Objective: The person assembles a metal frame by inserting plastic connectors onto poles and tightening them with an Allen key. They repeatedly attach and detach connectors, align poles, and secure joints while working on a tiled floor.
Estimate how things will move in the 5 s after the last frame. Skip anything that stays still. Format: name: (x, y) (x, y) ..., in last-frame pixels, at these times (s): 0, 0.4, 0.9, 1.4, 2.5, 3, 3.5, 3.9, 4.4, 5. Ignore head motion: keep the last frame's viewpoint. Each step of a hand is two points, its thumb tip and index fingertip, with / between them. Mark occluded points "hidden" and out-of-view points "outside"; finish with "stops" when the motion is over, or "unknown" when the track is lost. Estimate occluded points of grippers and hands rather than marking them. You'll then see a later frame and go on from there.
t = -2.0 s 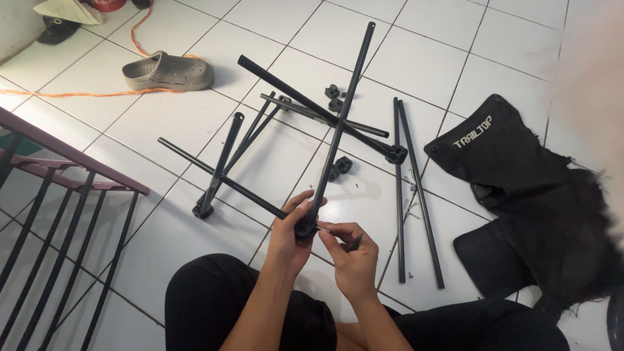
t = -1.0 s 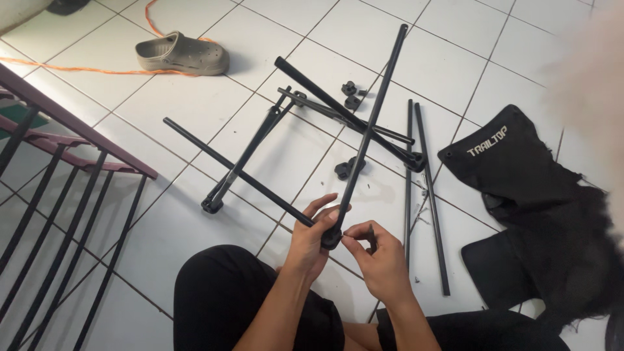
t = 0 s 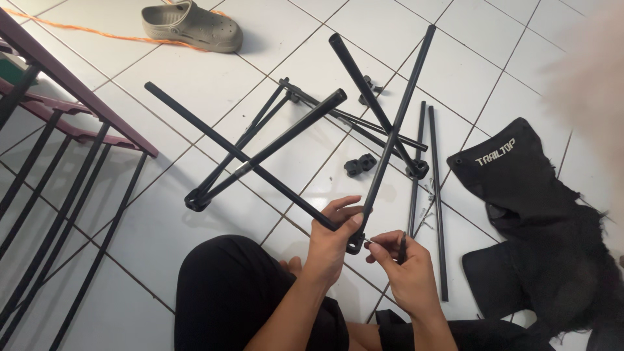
small black-handled driver tool: (402, 250) (399, 251) (401, 253) (408, 261) (400, 261) (392, 254) (391, 254) (413, 256) (386, 248) (384, 243)
right hand: (372, 246)/(371, 244) (371, 247)/(371, 248) (375, 247)/(373, 251) (390, 252)/(382, 262) (375, 251)/(375, 242) (374, 240)/(369, 253) (370, 243)/(371, 249) (400, 260)/(397, 251) (370, 239)/(372, 238) (372, 234)/(369, 243)

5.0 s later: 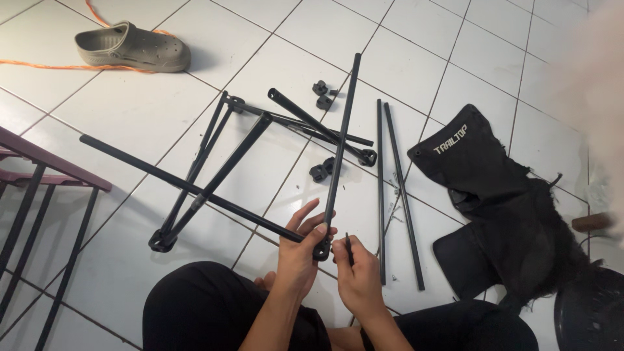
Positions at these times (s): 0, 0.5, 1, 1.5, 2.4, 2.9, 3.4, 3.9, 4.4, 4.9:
small black-handled driver tool: (349, 250) (345, 249) hidden hidden (360, 265) (358, 256) (357, 257) (455, 298) (365, 259) (361, 211)
right hand: (335, 243)/(335, 252) (332, 244)/(333, 256) (488, 334)/(516, 324) (489, 334)/(508, 322) (357, 273)/(358, 259) (357, 263)/(355, 251) (352, 261)/(360, 258) (450, 302)/(454, 281) (366, 264)/(361, 248) (342, 213)/(338, 212)

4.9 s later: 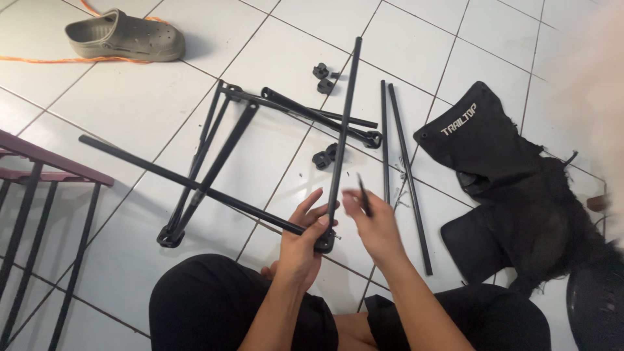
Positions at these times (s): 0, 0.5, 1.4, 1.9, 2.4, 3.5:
black folding metal pole frame: (343, 130) (344, 121) (351, 98) (363, 71) (361, 71) (358, 69)
small black-handled driver tool: (365, 198) (345, 189) (341, 168) (352, 131) (369, 142) (360, 176)
left hand: (328, 222)/(322, 192) (310, 207)/(308, 199) (298, 174)/(298, 175) (316, 157)/(312, 160) (333, 156)/(343, 153) (329, 153)/(337, 150)
right hand: (345, 201)/(341, 199) (334, 195)/(324, 190) (330, 161)/(324, 170) (342, 127)/(332, 137) (367, 144)/(362, 149) (365, 177)/(368, 181)

